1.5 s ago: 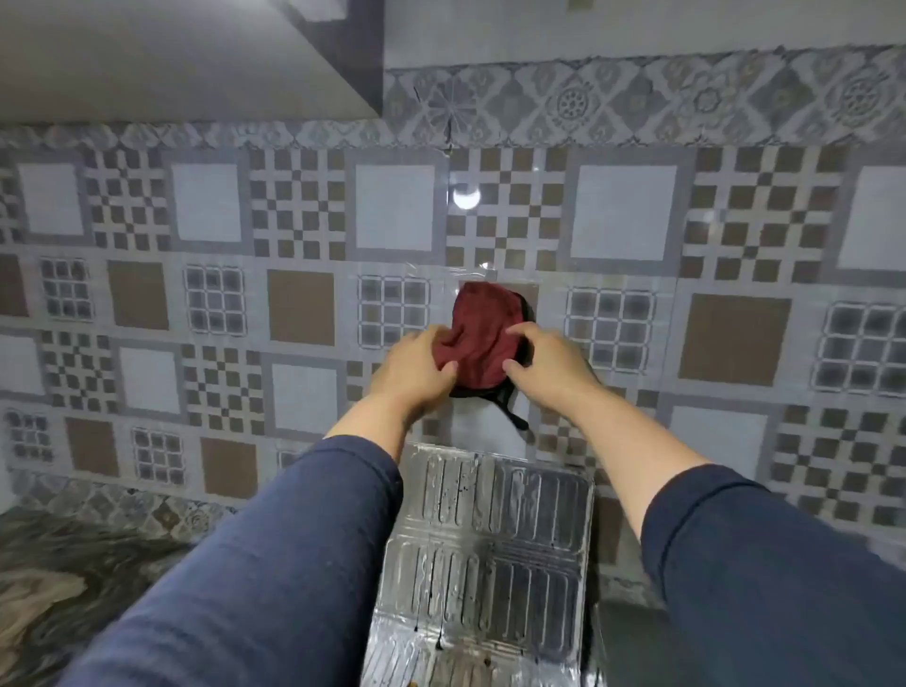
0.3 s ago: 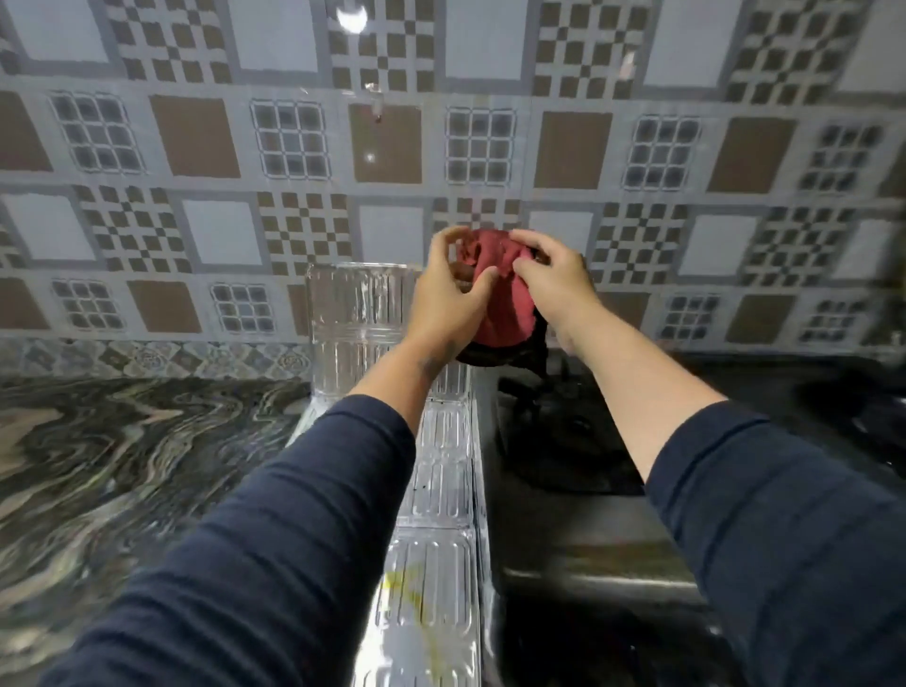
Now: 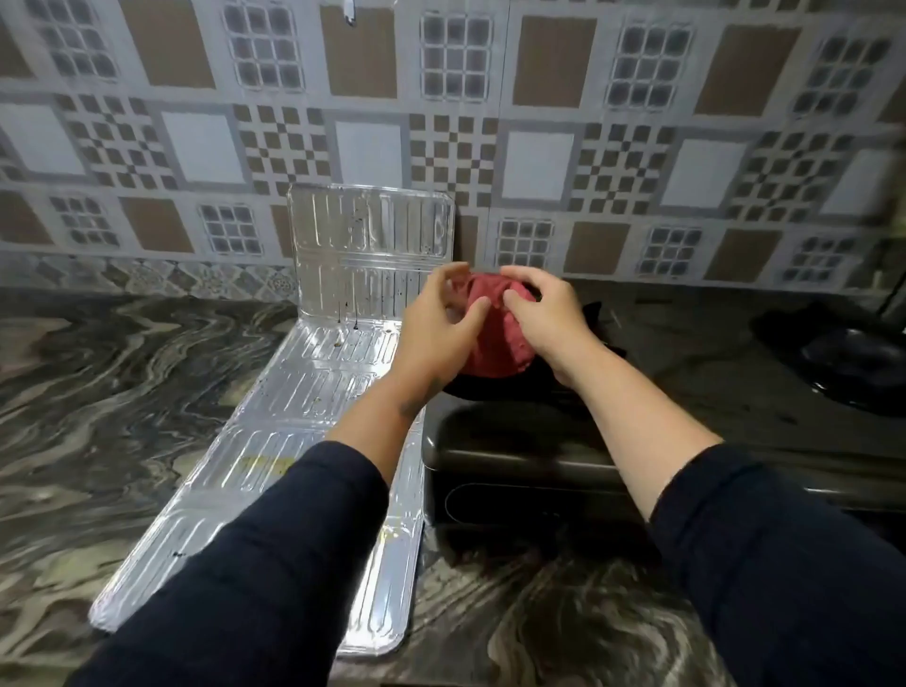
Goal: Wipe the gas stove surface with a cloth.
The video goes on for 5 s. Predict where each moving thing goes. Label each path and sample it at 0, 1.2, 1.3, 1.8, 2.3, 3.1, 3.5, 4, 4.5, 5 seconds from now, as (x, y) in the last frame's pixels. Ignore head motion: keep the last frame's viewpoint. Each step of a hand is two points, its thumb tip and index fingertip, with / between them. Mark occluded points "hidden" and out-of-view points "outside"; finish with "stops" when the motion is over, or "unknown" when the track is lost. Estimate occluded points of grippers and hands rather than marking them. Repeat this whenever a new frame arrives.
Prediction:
red cloth with black trim: (495, 329) (475, 433) (473, 429) (558, 451) (547, 456) (744, 468) (875, 474) outside outside (787, 446)
left hand: (488, 299)/(472, 267) (438, 442)/(444, 401) (438, 440)/(445, 401) (437, 439)/(441, 405) (497, 407)/(497, 409) (667, 413)/(678, 401) (784, 420)/(788, 405) (850, 401)/(851, 388) (828, 406)/(833, 393) (708, 379)/(723, 360)
right hand: (506, 291)/(495, 269) (469, 420)/(462, 390) (464, 404)/(462, 383) (555, 435)/(547, 402) (540, 443)/(530, 409) (738, 444)/(733, 411) (875, 447)/(879, 424) outside outside (776, 422)/(800, 396)

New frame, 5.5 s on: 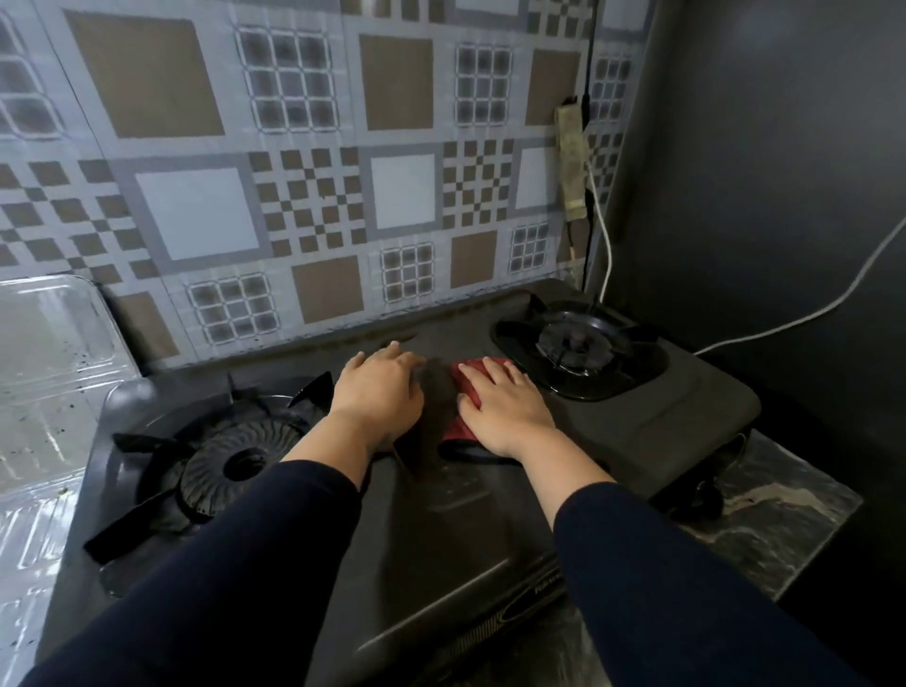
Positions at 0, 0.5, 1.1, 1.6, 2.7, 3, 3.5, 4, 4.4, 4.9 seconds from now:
red cloth with black trim: (476, 408) (431, 334) (455, 308) (541, 279) (379, 354) (385, 410) (373, 395) (347, 359) (257, 362) (129, 395)
left hand: (415, 379)/(424, 351) (398, 335)/(384, 306) (409, 311)/(393, 316) (417, 310)/(396, 321) (352, 352)/(318, 339) (335, 370)/(293, 354) (347, 367)/(295, 352) (229, 390)/(172, 369) (165, 372)/(103, 358) (153, 370)/(92, 339)
right hand: (460, 393)/(463, 361) (419, 324)/(420, 305) (433, 307)/(449, 290) (501, 273)/(543, 266) (375, 366)/(363, 337) (373, 408)/(359, 388) (362, 393)/(347, 370) (335, 355)/(323, 335) (231, 347)/(222, 347) (136, 395)/(85, 397)

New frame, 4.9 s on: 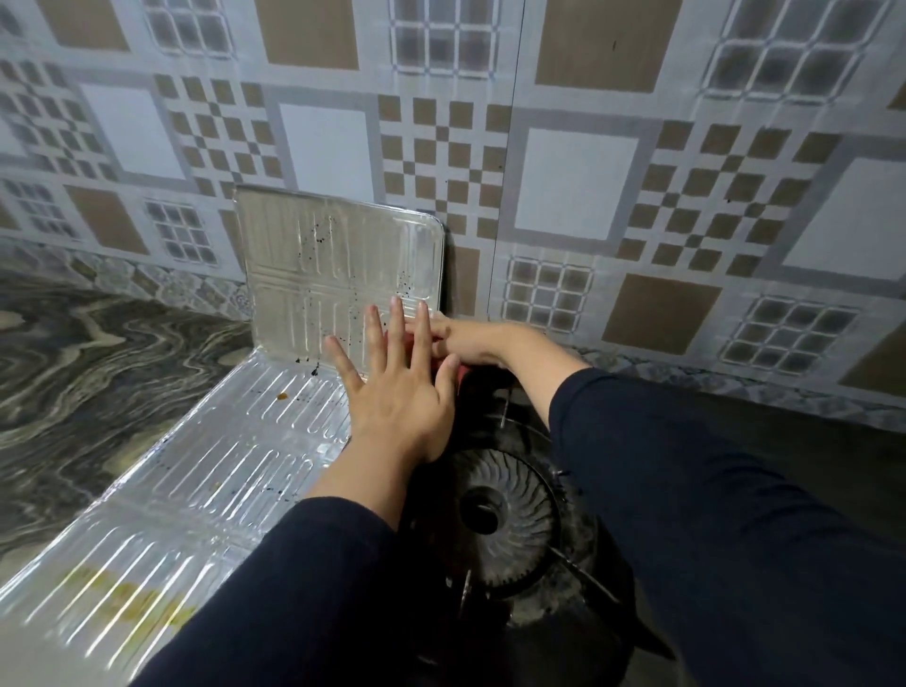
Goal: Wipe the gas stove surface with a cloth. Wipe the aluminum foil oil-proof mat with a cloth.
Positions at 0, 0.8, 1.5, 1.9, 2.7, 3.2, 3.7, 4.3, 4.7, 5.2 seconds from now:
red cloth with black trim: (422, 351) (633, 446) outside outside outside outside (140, 674) outside outside (88, 547)
aluminum foil oil-proof mat: (276, 439) (276, 439) (276, 439) (276, 439) (276, 439) (276, 439) (276, 439) (276, 439) (276, 439) (272, 466)
left hand: (451, 350)/(420, 295) (461, 358)/(430, 316) (415, 378)/(405, 336) (268, 437)/(278, 379) outside outside outside outside outside outside
right hand: (427, 355)/(393, 335) (661, 452)/(627, 407) outside outside/(289, 667) outside outside outside/(124, 639) outside outside (69, 560)/(73, 528)

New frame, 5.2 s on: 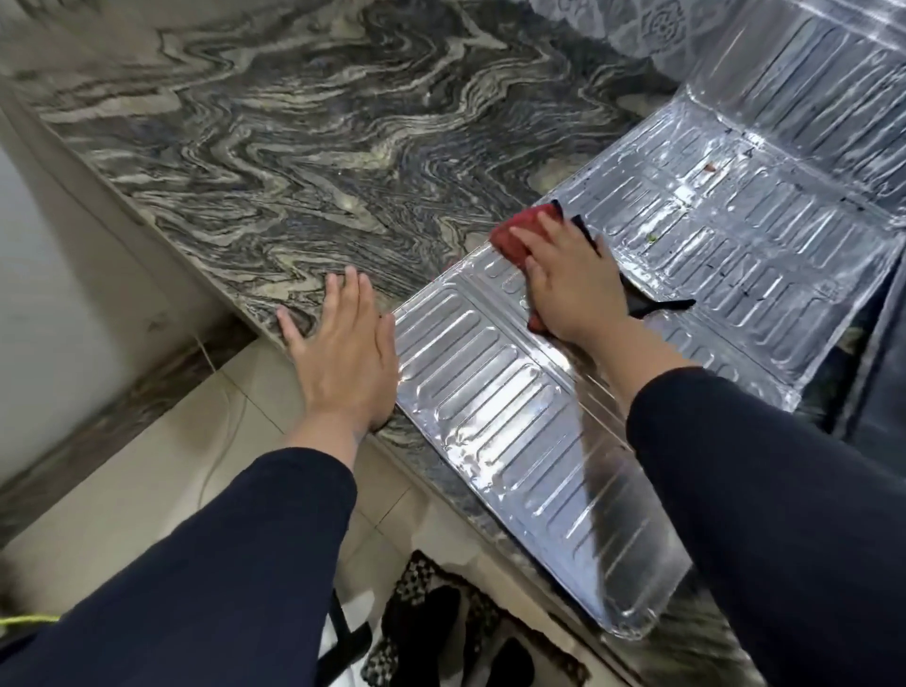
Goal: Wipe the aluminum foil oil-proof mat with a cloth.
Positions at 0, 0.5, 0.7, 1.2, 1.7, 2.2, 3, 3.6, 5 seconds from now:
red cloth with black trim: (541, 255) (585, 261) (523, 275) (407, 316) (479, 196) (440, 274) (531, 255) (572, 333) (458, 185)
aluminum foil oil-proof mat: (708, 244) (708, 258) (648, 273) (556, 289) (562, 289) (552, 280) (548, 280) (504, 307) (429, 365)
left hand: (382, 314)/(358, 271) (381, 299)/(358, 270) (386, 276)/(376, 239) (331, 253)/(316, 217) (344, 253)/(317, 214) (349, 250)/(316, 211) (355, 255)/(319, 215) (336, 225)/(315, 191) (374, 245)/(340, 203)
right hand: (533, 260)/(520, 232) (566, 258)/(565, 227) (503, 274)/(502, 240) (386, 325)/(373, 287) (472, 197)/(456, 177) (423, 284)/(407, 254) (518, 258)/(504, 228) (547, 338)/(543, 293) (451, 181)/(435, 155)

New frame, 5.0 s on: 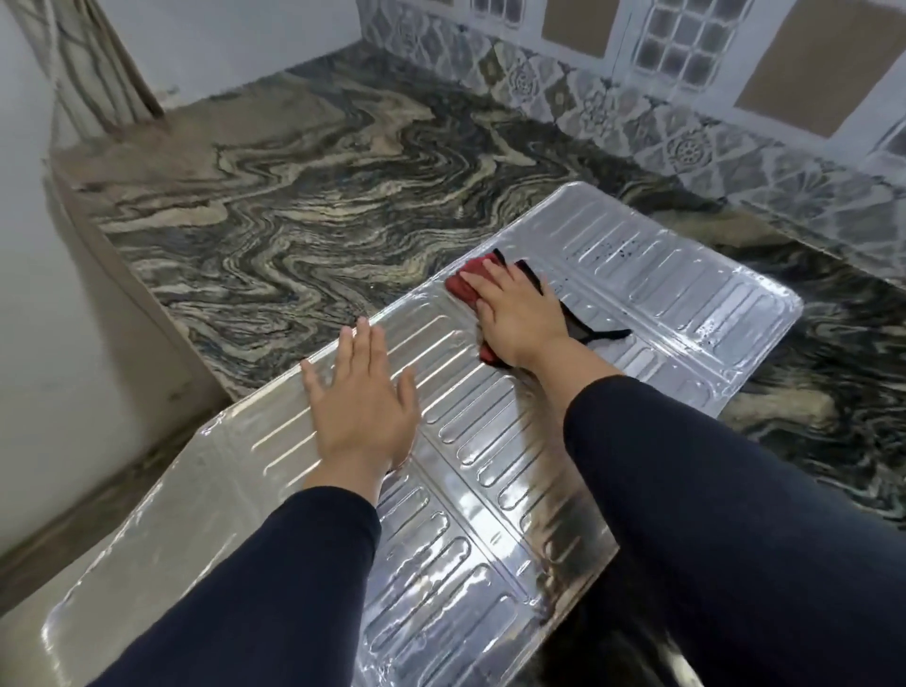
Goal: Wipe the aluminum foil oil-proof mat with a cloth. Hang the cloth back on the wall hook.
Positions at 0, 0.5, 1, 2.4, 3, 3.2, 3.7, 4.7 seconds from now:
red cloth with black trim: (488, 300) (522, 347) (493, 317) (644, 256) (611, 346) (553, 403) (663, 356) outside
aluminum foil oil-proof mat: (450, 475) (442, 484) (442, 493) (438, 507) (451, 497) (457, 501) (467, 476) (506, 421)
left hand: (402, 366)/(371, 320) (404, 362)/(372, 318) (439, 301)/(430, 260) (479, 297)/(438, 252) (481, 296)/(437, 254) (480, 301)/(435, 258) (494, 289)/(456, 247) outside
right hand: (482, 298)/(467, 270) (511, 351)/(485, 321) (483, 321)/(459, 298) (626, 264)/(619, 238) (580, 351)/(578, 314) (526, 414)/(510, 376) (647, 358)/(639, 320) outside

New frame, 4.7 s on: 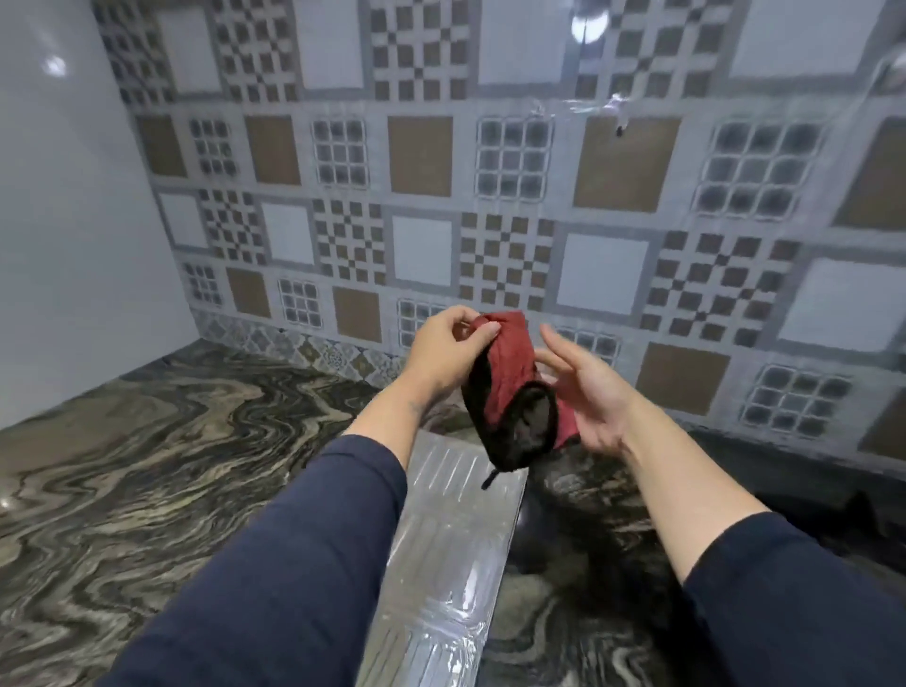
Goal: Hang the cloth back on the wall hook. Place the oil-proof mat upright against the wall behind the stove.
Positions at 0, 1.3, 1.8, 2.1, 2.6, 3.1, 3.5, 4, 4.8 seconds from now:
red cloth with black trim: (517, 390) (608, 174) (617, 170) stops
aluminum foil oil-proof mat: (425, 616) (425, 616) (425, 616) (425, 616) outside outside outside outside (498, 271)
left hand: (499, 325)/(490, 335) (580, 204)/(578, 151) (376, 432)/(388, 416) (168, 671)/(180, 650) outside outside outside outside (269, 98)/(281, 94)
right hand: (531, 333)/(497, 363) (631, 192)/(643, 138) (429, 424)/(409, 406) (259, 627)/(231, 617) outside outside (137, 625)/(133, 617) (172, 463)/(151, 448) (706, 68)/(647, 48)

